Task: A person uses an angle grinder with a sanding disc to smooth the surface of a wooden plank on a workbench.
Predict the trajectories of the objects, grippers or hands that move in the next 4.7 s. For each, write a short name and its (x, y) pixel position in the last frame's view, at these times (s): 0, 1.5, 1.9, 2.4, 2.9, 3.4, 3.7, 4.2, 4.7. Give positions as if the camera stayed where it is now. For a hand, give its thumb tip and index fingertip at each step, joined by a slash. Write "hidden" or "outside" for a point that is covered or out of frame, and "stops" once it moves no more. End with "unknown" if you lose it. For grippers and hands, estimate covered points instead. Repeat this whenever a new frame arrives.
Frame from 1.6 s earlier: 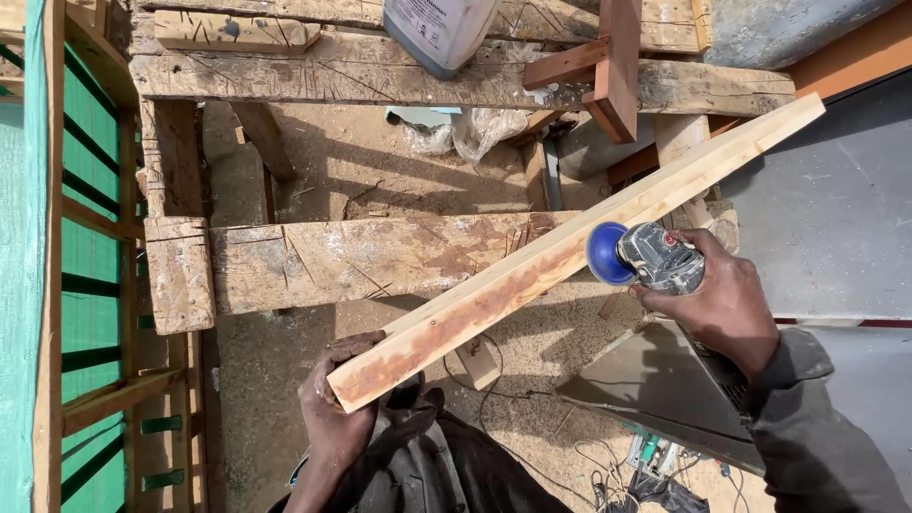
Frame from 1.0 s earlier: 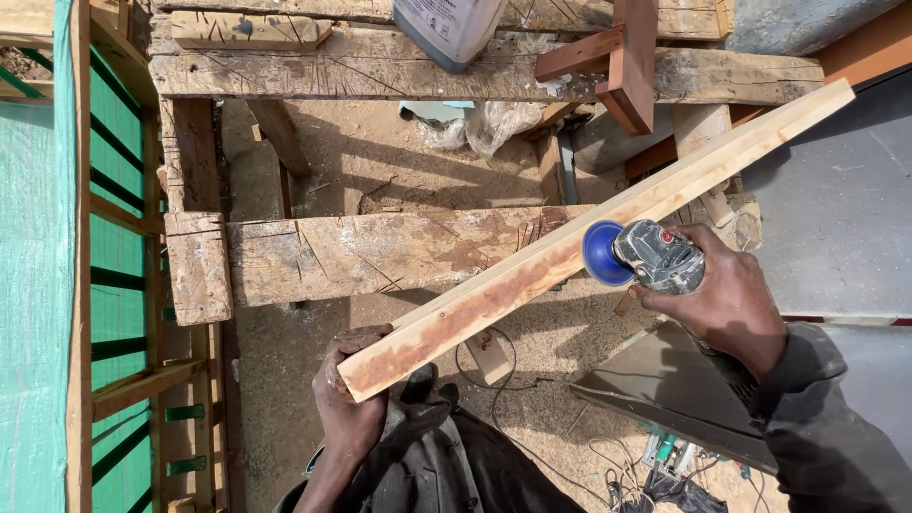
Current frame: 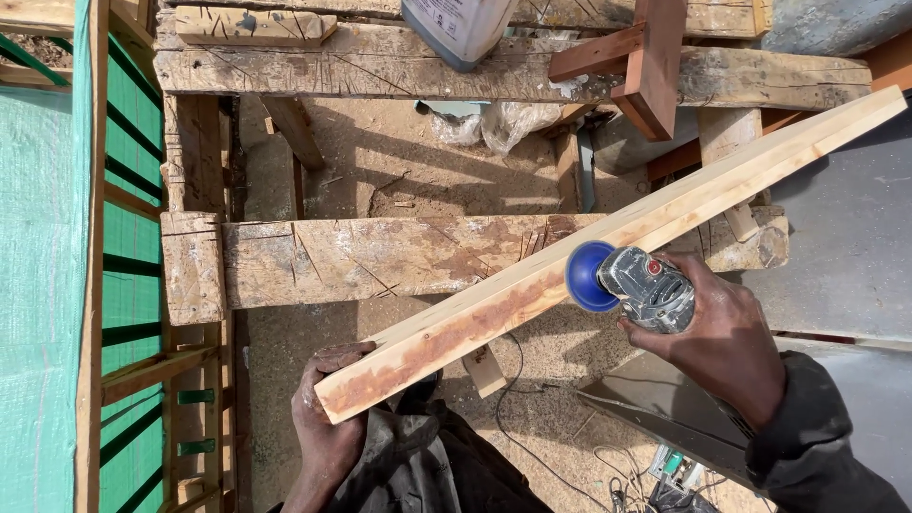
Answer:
angle grinder with blue sanding disc: (646, 286) (701, 289) (723, 248) (683, 151) (640, 155) (625, 168) (617, 168) (616, 170) (608, 169)
long pale wooden plank with short crosspieces: (606, 239) (606, 288) (565, 261) (557, 235) (573, 233) (545, 229) (536, 224) (546, 235) (540, 232)
left hand: (379, 377)/(355, 368) (371, 378)/(359, 366) (348, 318)/(337, 302) (326, 291)/(300, 255) (484, 303)/(435, 311) (457, 281)/(432, 309) (428, 317)/(439, 314) (459, 284)/(417, 284) (456, 280)/(408, 282)
right hand: (626, 329)/(657, 260) (681, 335)/(717, 251) (701, 304)/(737, 207) (689, 209)/(674, 114) (681, 184)/(615, 123) (661, 199)/(604, 149) (651, 200)/(601, 150) (650, 198)/(591, 152) (644, 196)/(585, 144)

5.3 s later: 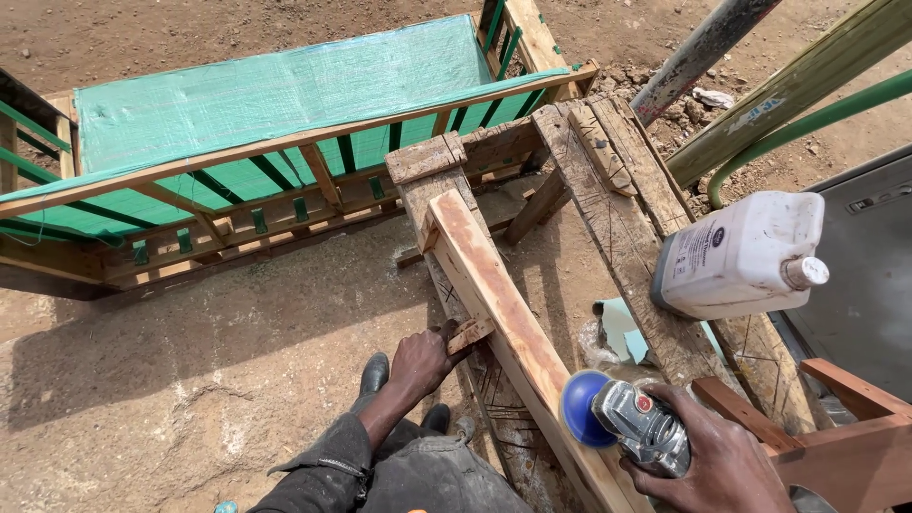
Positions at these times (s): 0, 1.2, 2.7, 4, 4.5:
angle grinder with blue sanding disc: (640, 423) (625, 418) (581, 379) (619, 413) (595, 384)
long pale wooden plank with short crosspieces: (550, 396) (542, 394) (532, 368) (539, 390) (535, 374)
left hand: (469, 353)/(454, 321) (458, 352)/(432, 360) (443, 356)/(432, 361) (442, 351)/(439, 348) (446, 357)/(433, 360)
right hand: (634, 474)/(646, 385) (617, 466)/(630, 390) (570, 425)/(582, 346) (602, 455)/(629, 384) (579, 426)/(600, 356)

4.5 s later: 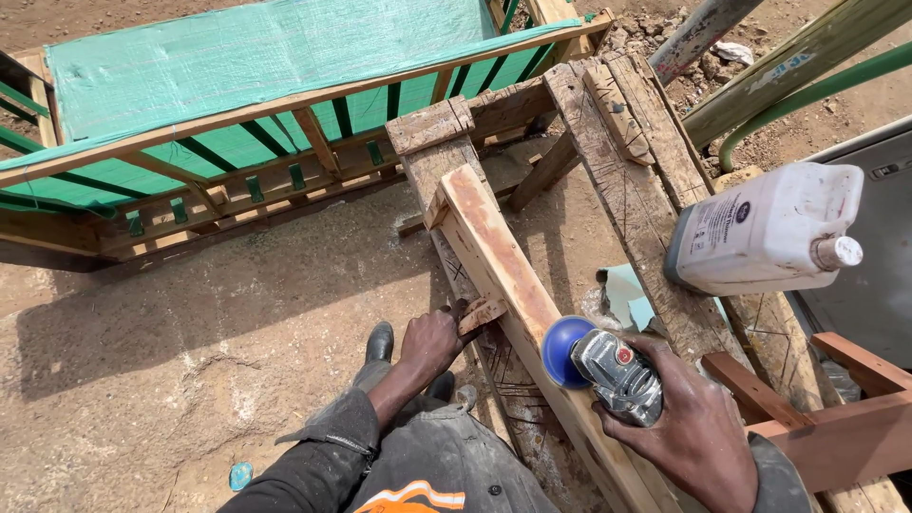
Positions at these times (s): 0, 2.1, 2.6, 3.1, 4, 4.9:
angle grinder with blue sanding disc: (617, 373) hidden hidden (597, 471) (180, 268) (438, 344)
long pale wooden plank with short crosspieces: (544, 349) (564, 366) (564, 366) (564, 366) (577, 394) (541, 375)
left hand: (455, 333)/(442, 337) (594, 460)/(639, 445) (537, 387)/(583, 353) (541, 464)/(534, 439) (226, 337)/(232, 287) (438, 400)/(433, 313)

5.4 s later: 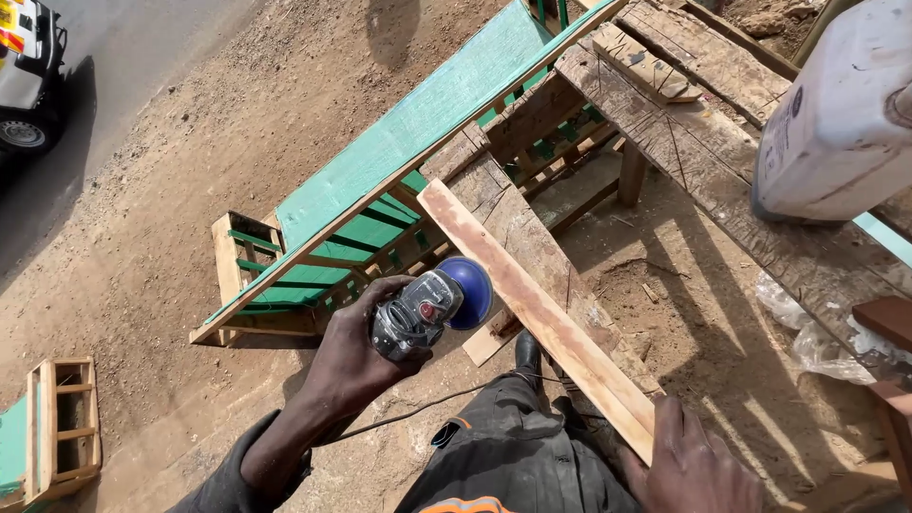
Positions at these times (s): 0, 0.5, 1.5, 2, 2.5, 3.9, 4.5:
angle grinder with blue sanding disc: (418, 313) (469, 313) (494, 322) (493, 324) (492, 324) (482, 302) (481, 296)
left hand: (428, 362)/(418, 285) (451, 356)/(468, 280) (469, 369)/(491, 296) (461, 372)/(480, 309) (475, 372)/(481, 314) (472, 346)/(465, 287) (473, 339)/(466, 278)

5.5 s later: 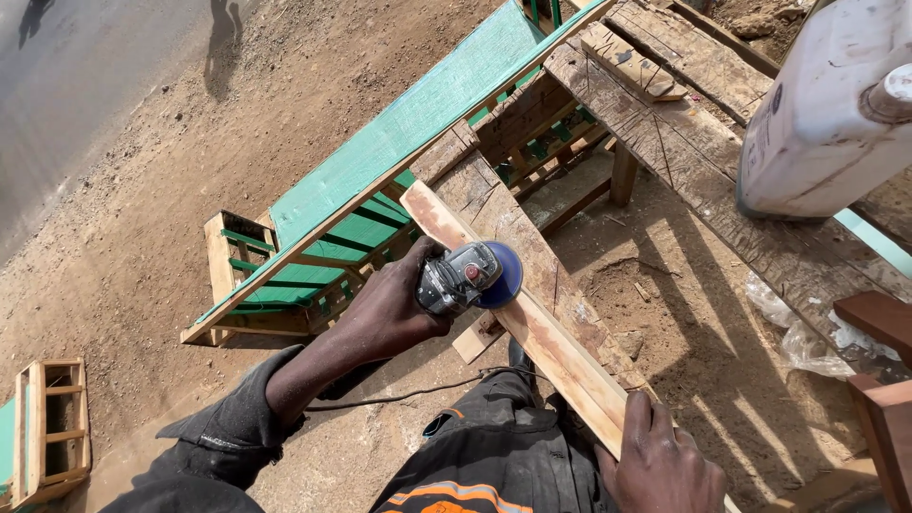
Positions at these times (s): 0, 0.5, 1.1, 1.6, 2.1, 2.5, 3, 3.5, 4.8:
angle grinder with blue sanding disc: (459, 279) (464, 271) (462, 278) (421, 256) (441, 287) (406, 260) (421, 270) (404, 254) (422, 256)
left hand: (450, 323)/(445, 268) (459, 311)/(445, 263) (453, 321)/(444, 268) (421, 299)/(409, 243) (438, 333)/(428, 270) (406, 305)/(392, 250) (418, 317)/(408, 255) (402, 301)/(392, 245) (416, 303)/(407, 247)

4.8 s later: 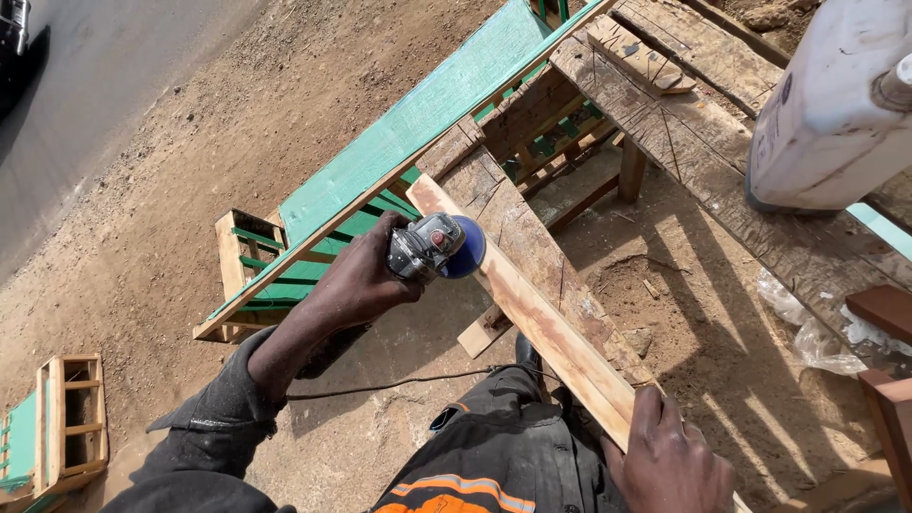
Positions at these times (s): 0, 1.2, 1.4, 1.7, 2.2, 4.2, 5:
angle grinder with blue sanding disc: (425, 247) (425, 309) (389, 306) (346, 289) (314, 316) hidden (379, 440)
long pale wooden plank with short crosspieces: (581, 373) (586, 365) (586, 360) (592, 357) (558, 364) stops
left hand: (418, 293)/(410, 237) (424, 357)/(415, 289) (403, 358)/(387, 283) (379, 336)/(340, 271) (345, 351)/(312, 296) unknown
right hand: (595, 447)/(652, 418) (635, 453)/(704, 433) (649, 456)/(710, 439) (652, 463)/(711, 419) (513, 346)/(517, 285) unknown

